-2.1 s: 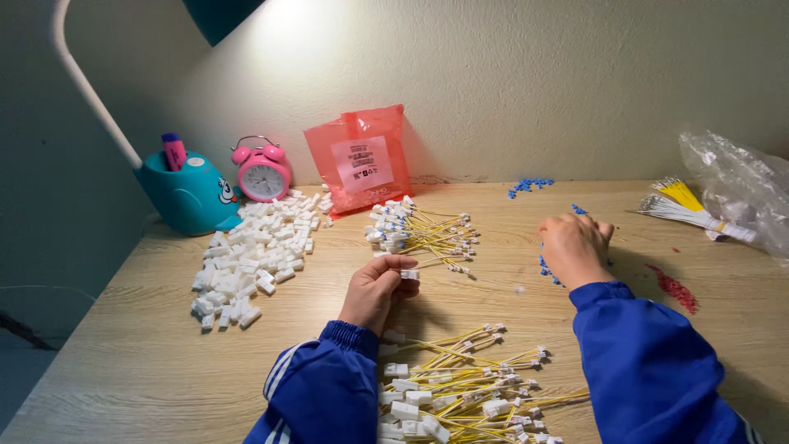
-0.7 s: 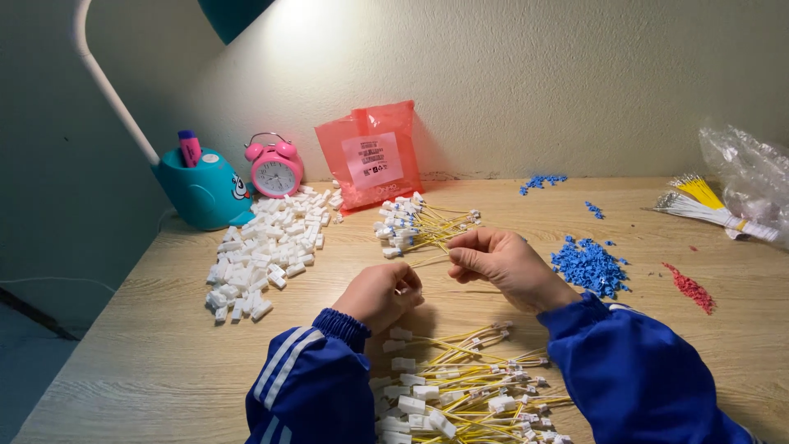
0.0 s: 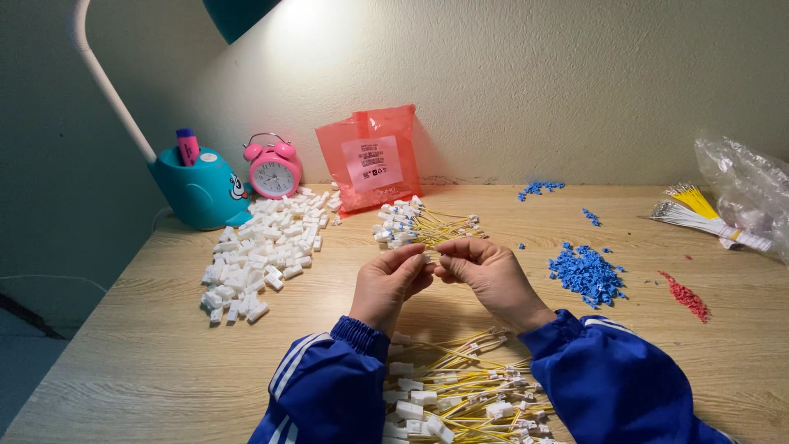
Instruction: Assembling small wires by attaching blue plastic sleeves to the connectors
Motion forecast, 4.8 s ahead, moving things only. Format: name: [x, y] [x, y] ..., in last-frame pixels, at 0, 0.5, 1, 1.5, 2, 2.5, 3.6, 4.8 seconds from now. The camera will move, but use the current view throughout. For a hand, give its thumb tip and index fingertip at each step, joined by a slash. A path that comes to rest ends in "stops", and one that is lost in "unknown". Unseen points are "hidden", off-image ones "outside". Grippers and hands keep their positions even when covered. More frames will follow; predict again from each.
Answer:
yellow wire with white connector: [430, 255] [433, 255] [431, 254] [426, 261] [421, 269] [400, 262] hidden hidden
yellow wire with white connector: [401, 332] [401, 332] [401, 332] [401, 332] [401, 332] [394, 343] [420, 269] [418, 267]
small blue plastic sleeve: hidden hidden [436, 254] [428, 263] [421, 265] hidden hidden hidden
left hand: [423, 259]/[422, 248] [433, 261]/[428, 248] [429, 261]/[424, 250] [423, 265]/[419, 256] [418, 268]/[414, 257] [405, 258]/[404, 244] [416, 268]/[417, 260] [416, 266]/[416, 257]
right hand: [434, 258]/[435, 249] [441, 252]/[443, 246] [440, 255]/[434, 252] [433, 263]/[427, 257] [426, 270]/[417, 261] [422, 343]/[437, 341] [521, 246]/[518, 248] [514, 228]/[518, 230]

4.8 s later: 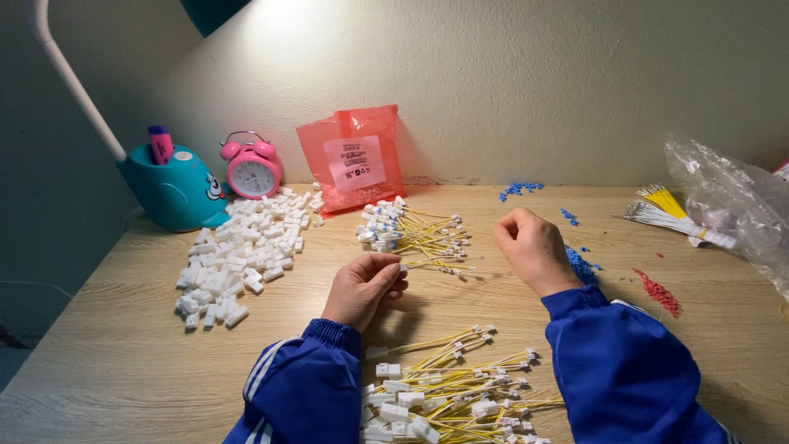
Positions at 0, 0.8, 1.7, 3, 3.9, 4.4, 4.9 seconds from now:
yellow wire with white connector: [376, 352] [376, 352] [376, 352] [376, 352] [403, 269] stops
right hand: [497, 229]/[501, 231] [422, 256]/[425, 254] [425, 252]/[417, 260] [414, 265]/[406, 264] [427, 272]/[437, 270] [532, 252]/[533, 263] [499, 258]/[500, 261]

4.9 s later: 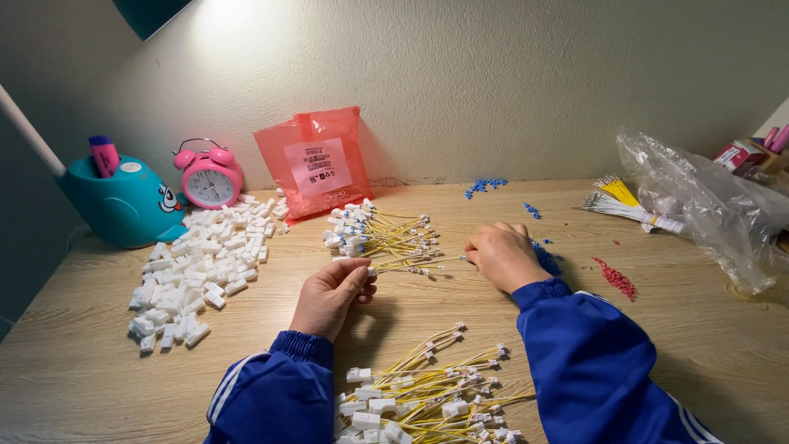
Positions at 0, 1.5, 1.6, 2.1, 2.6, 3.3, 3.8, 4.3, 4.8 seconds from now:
right hand: [467, 254]/[469, 257] [378, 263]/[383, 256] [378, 262]/[384, 256] [381, 263]/[381, 263] [384, 264]/[376, 272] [382, 267]/[376, 262] [381, 278]/[378, 263] [381, 274]/[380, 263] [378, 278]/[369, 266]

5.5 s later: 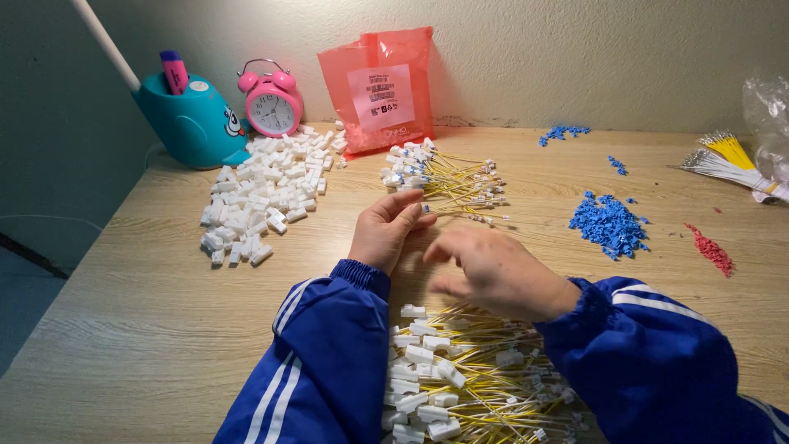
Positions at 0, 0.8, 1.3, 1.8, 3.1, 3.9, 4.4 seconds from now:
yellow wire with white connector: [413, 311] [442, 225] [437, 217] [438, 216] [440, 214] stops
left hand: [421, 205]/[422, 192] [436, 218]/[439, 213] [433, 215]/[436, 209] stops
right hand: [425, 281]/[430, 260] [453, 229]/[461, 229] [600, 192]/[593, 197] [558, 188]/[551, 188] [492, 197]/[484, 190] [448, 218]/[439, 212] [443, 214]/[443, 197]

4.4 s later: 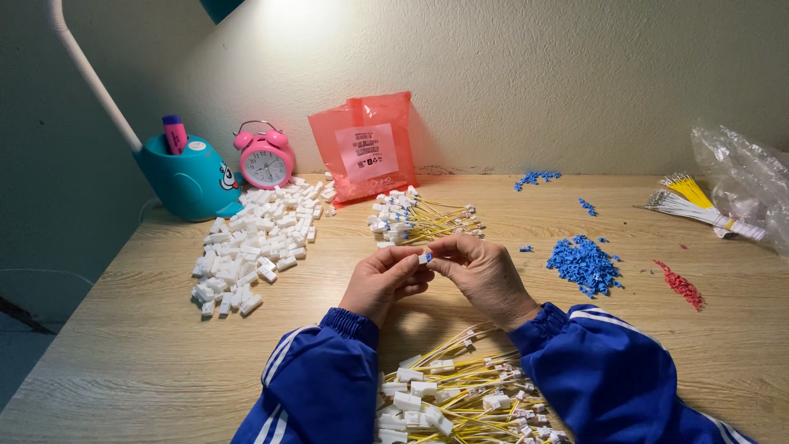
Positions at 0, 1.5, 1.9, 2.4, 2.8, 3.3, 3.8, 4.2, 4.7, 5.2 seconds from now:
yellow wire with white connector: [424, 258] [415, 257] [413, 260] [398, 255] hidden hidden hidden hidden hidden hidden
yellow wire with white connector: hidden hidden hidden hidden [391, 362] [416, 361] [406, 291] [422, 262] stops
left hand: [417, 259]/[420, 251] [409, 256]/[412, 249] [411, 257]/[413, 249] [404, 248]/[402, 239] [402, 246]/[407, 241] [399, 243]/[413, 247] [398, 242]/[414, 247] [417, 259]/[420, 253] [414, 259]/[416, 250] [414, 258]/[415, 249]
right hand: [423, 260]/[423, 245] [422, 270]/[411, 257] [421, 277]/[410, 256] [438, 355]/[441, 340] [447, 316]/[455, 314] [424, 343]/[434, 325] [434, 301]/[442, 310] [482, 229]/[477, 231] [518, 249]/[517, 245] [521, 232]/[525, 231]

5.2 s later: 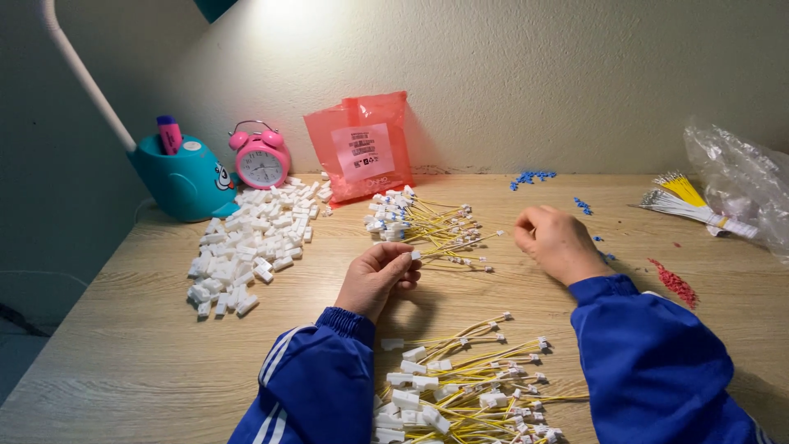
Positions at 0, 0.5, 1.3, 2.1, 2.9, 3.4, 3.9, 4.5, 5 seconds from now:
yellow wire with white connector: [392, 344] [392, 344] [392, 344] [392, 344] [393, 344] [419, 265] [416, 261] [411, 256] [419, 252]
small blue plastic sleeve: hidden hidden [429, 259] [415, 254] [411, 253] hidden hidden hidden hidden
right hand: [517, 231]/[521, 230] [448, 260]/[445, 261] [431, 259]/[420, 247] [422, 266]/[411, 253] [416, 344]/[425, 338] [441, 266]/[447, 268] [527, 242]/[532, 251] [528, 218]/[531, 223] [432, 248]/[433, 243]

